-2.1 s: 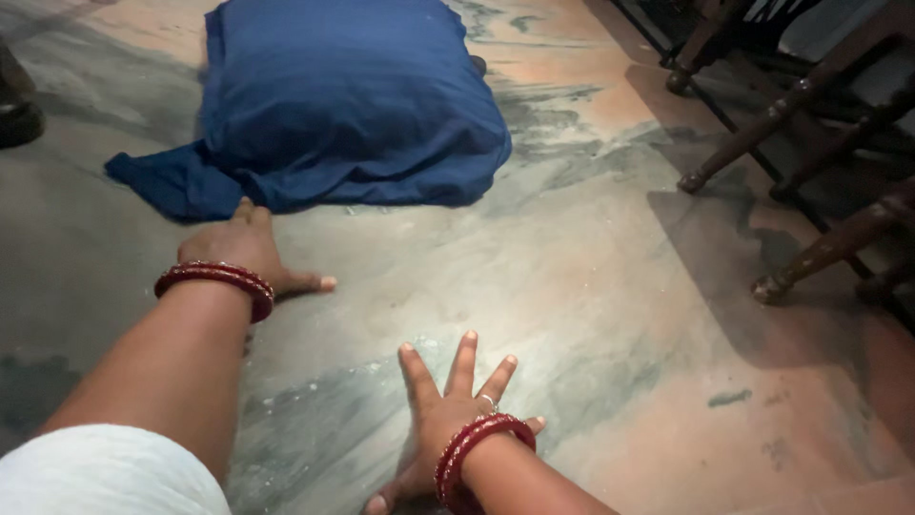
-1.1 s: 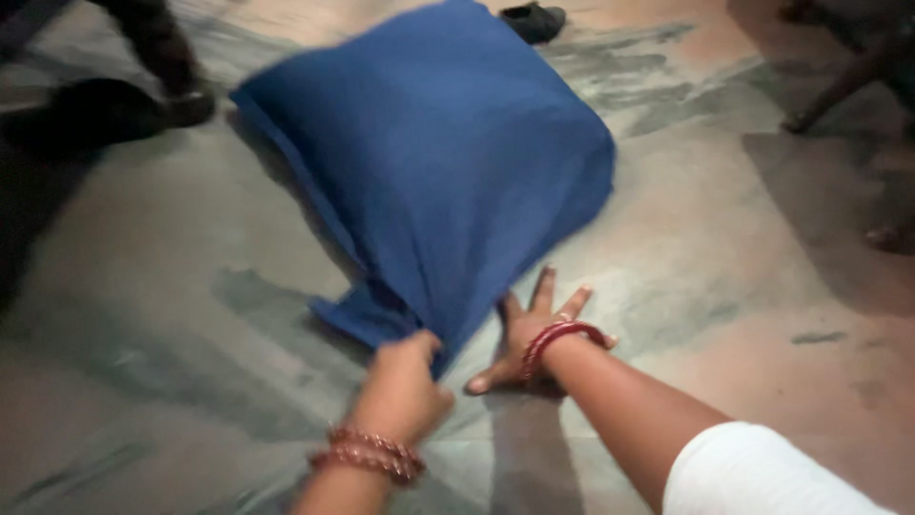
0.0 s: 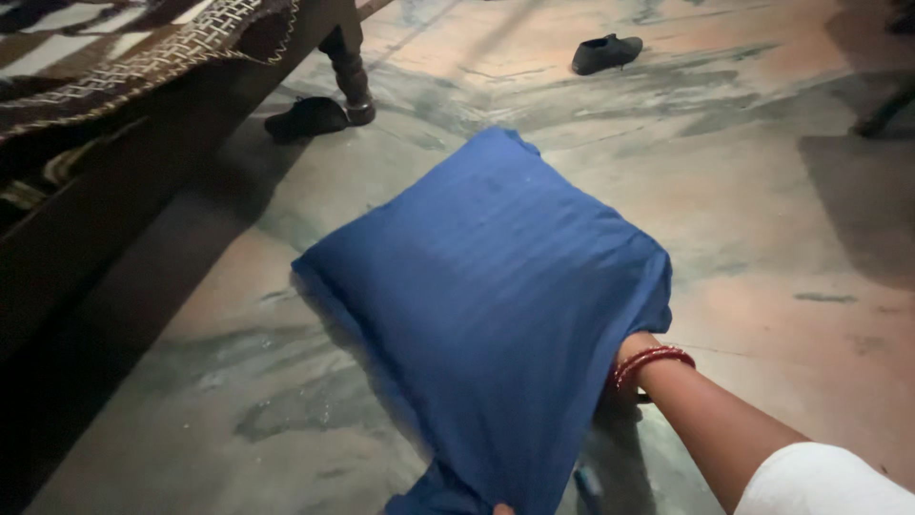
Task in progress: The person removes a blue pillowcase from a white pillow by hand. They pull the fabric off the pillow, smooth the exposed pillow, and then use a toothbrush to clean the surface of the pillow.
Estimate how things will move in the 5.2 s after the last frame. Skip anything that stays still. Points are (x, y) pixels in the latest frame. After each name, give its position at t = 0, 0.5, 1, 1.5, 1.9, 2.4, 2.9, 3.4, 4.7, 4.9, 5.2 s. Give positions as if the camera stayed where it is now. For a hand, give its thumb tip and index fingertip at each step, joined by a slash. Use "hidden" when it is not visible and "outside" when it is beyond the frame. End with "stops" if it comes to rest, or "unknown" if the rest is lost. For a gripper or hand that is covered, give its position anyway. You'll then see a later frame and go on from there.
blue pillowcase: (489, 308) (441, 322) (527, 415) (518, 483) (498, 486) (477, 478) (484, 489) outside (400, 501) (395, 474) (407, 459)
left hand: (485, 512)/(472, 471) outside/(458, 514) outside outside outside outside outside outside/(377, 464) outside outside outside
right hand: (586, 354)/(578, 336) (551, 447)/(544, 424) outside outside (689, 472)/(685, 445) (683, 414)/(711, 407) (716, 382)/(691, 359) unknown

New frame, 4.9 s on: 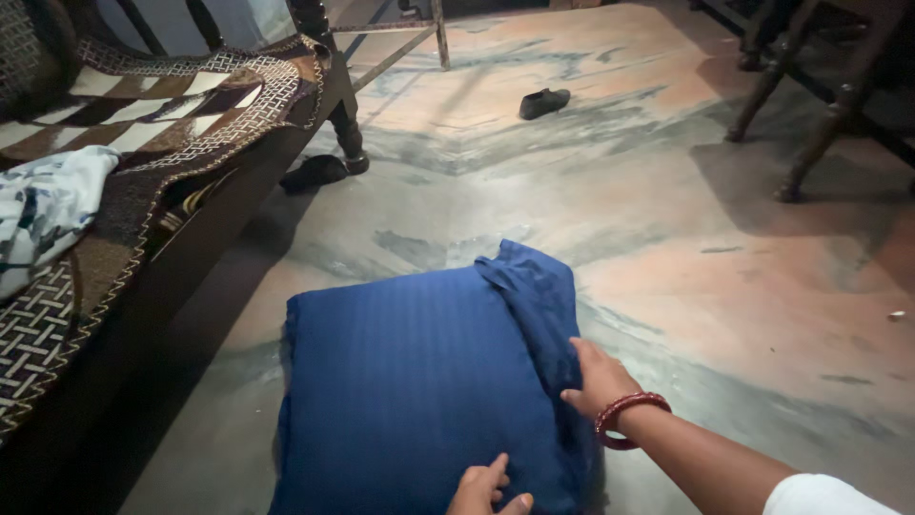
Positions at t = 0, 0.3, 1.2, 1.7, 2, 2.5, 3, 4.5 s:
blue pillowcase: (429, 389) (439, 392) (432, 389) (438, 397) (434, 398) (430, 408) (428, 409) (427, 423)
left hand: (525, 497)/(500, 457) (528, 500)/(522, 476) (523, 503)/(510, 479) outside/(502, 474) (526, 511)/(501, 472) (532, 450)/(522, 455) (536, 439)/(543, 436) (509, 473)/(507, 462)
right hand: (566, 392)/(573, 336) (557, 370)/(567, 307) (571, 398)/(573, 343) (580, 426)/(584, 400) (576, 427)/(584, 368) (550, 485)/(533, 428) (576, 496)/(569, 458) outside

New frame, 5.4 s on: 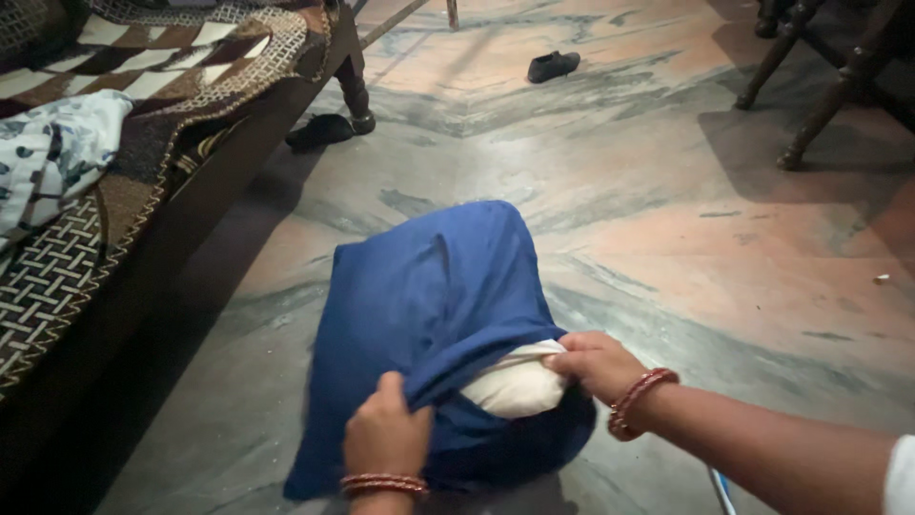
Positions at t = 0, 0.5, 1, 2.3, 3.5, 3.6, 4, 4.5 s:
blue pillowcase: (429, 343) (420, 344) (420, 358) (364, 342) (359, 402) (358, 404) (373, 416) (410, 398)
white pillow: (515, 383) (536, 442) (534, 460) (500, 404) (454, 336) (446, 338) (403, 347) (483, 314)
left hand: (428, 404)/(397, 388) (514, 396)/(525, 341) (519, 380)/(506, 372) (472, 313)/(490, 272) (406, 277)/(398, 289) (387, 280)/(385, 289) (324, 290)/(329, 296) (410, 280)/(372, 260)
right hand: (546, 363)/(545, 374) (555, 442)/(564, 425) (553, 448)/(551, 427) (477, 343)/(469, 311) (464, 367)/(460, 323) (463, 372)/(450, 333) (427, 387)/(433, 364) (498, 321)/(490, 311)

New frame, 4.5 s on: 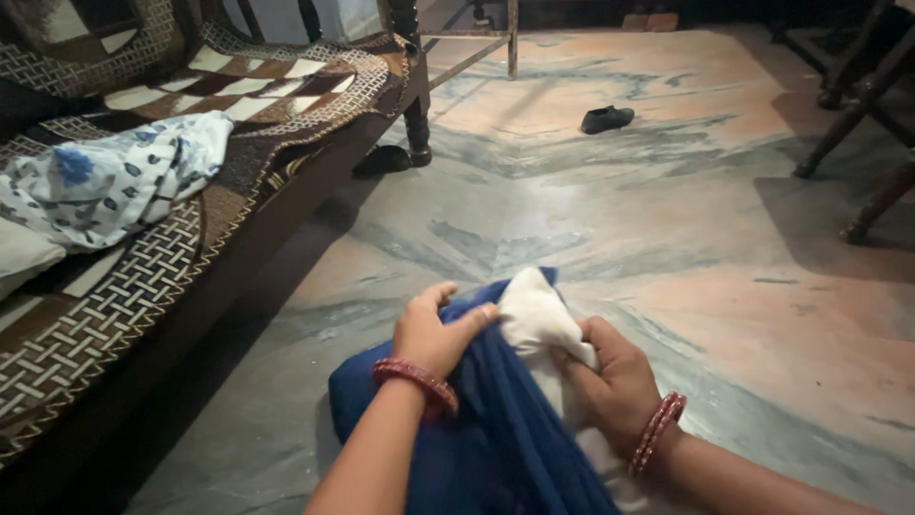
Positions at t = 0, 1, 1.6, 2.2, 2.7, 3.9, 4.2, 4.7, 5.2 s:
blue pillowcase: (469, 422) (473, 348) (476, 331) (478, 340) (495, 346) (524, 341) (513, 336) (499, 333) (505, 346)
white pillow: (550, 351) (658, 321) (655, 305) (676, 310) (713, 302) (706, 302) (687, 290) (676, 279) (670, 284)
left hand: (483, 309)/(447, 286) (317, 240)/(326, 257) (312, 269)/(305, 266) (257, 284)/(279, 278) (231, 299)/(252, 306) (463, 393)/(414, 364) (440, 366)/(410, 349) (404, 339)/(383, 339) (357, 345)/(378, 358)
right hand: (564, 359)/(558, 349) (639, 270)/(637, 254) (643, 281)/(632, 269) (670, 261)/(656, 275) (707, 242)/(690, 262) (674, 348)/(666, 331) (668, 317)/(656, 310) (650, 300)/(643, 293) (649, 294)/(658, 303)

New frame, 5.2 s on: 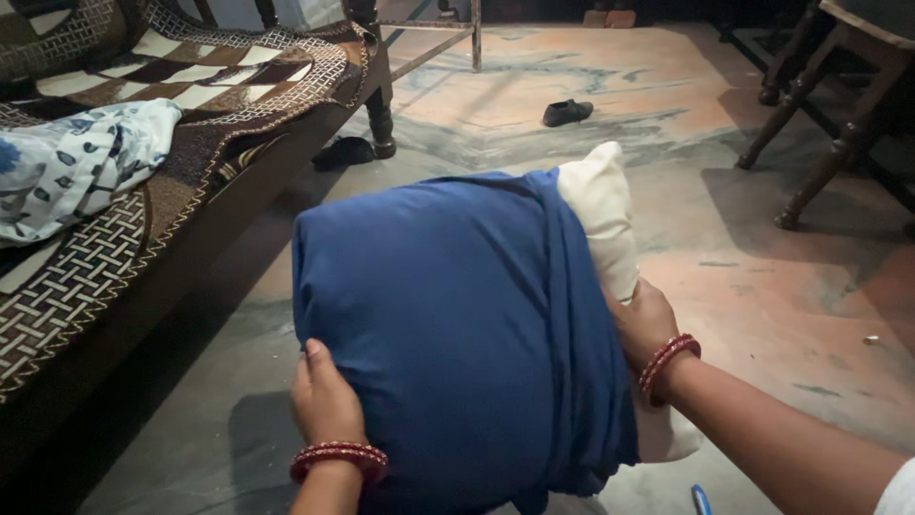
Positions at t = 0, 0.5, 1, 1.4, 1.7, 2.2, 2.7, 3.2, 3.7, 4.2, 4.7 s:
blue pillowcase: (460, 336) (468, 350) (474, 348) (470, 357) (452, 369) (447, 378) (452, 347) (454, 333) (461, 329) (460, 333) (463, 371)
white pillow: (615, 272) (620, 264) (631, 284) (625, 292) (575, 305) (564, 317) (577, 303) (581, 287) (599, 286) (607, 296) (622, 363)
left hand: (309, 339)/(333, 353) (285, 353)/(327, 376) (254, 350)/(294, 366) (258, 363)/(279, 377) (333, 384)/(346, 381) (403, 443)/(393, 467) (373, 363)/(377, 395) (310, 338)/(318, 370) (294, 324)/(303, 358) (291, 329)/(300, 358) (338, 378)/(330, 411)
right hand: (596, 281)/(605, 290) (607, 270)/(620, 283) (615, 272)/(628, 286) (617, 276)/(633, 298) (578, 286)/(589, 302) (585, 378)/(625, 375) (580, 318)/(579, 320) (585, 286)/(582, 283) (610, 282)/(613, 277) (633, 287)/(638, 283) (647, 375)/(643, 372)

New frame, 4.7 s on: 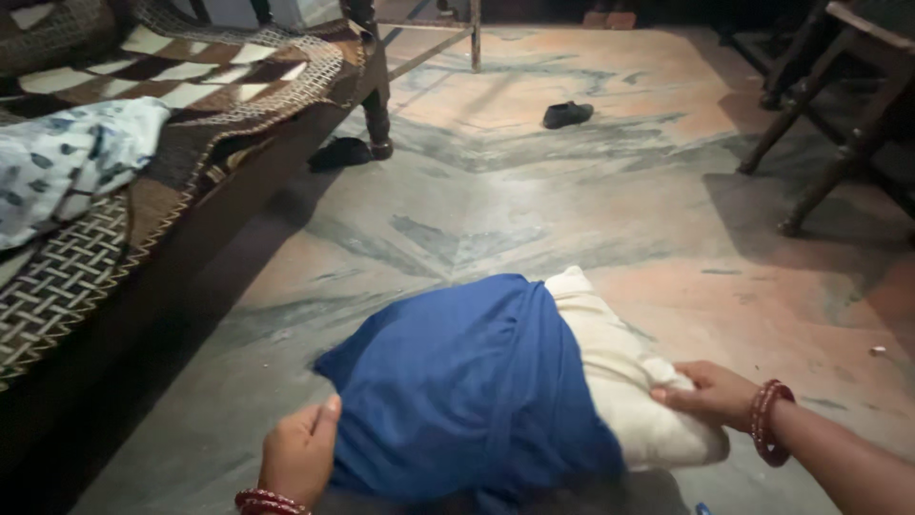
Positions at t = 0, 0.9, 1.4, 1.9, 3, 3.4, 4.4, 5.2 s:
blue pillowcase: (465, 389) (459, 411) (441, 375) (446, 381) (410, 299) (502, 398) (480, 383) (476, 374)
white pillow: (626, 379) (612, 400) (595, 365) (603, 363) (571, 296) (631, 363) (599, 331) (603, 315)
left hand: (335, 398)/(326, 432) (377, 396)/(393, 411) (334, 364)/(346, 399) (277, 388)/(296, 393) (249, 358)/(298, 339) (398, 414)/(362, 421) (414, 425)/(380, 429) (343, 392)/(333, 439)
right hand: (654, 393)/(648, 389) (585, 377)/(591, 352) (563, 333)/(591, 312) (586, 319)/(592, 313) (616, 305)/(610, 275) (648, 395)/(653, 392) (594, 374)/(618, 347) (611, 336)/(610, 319)

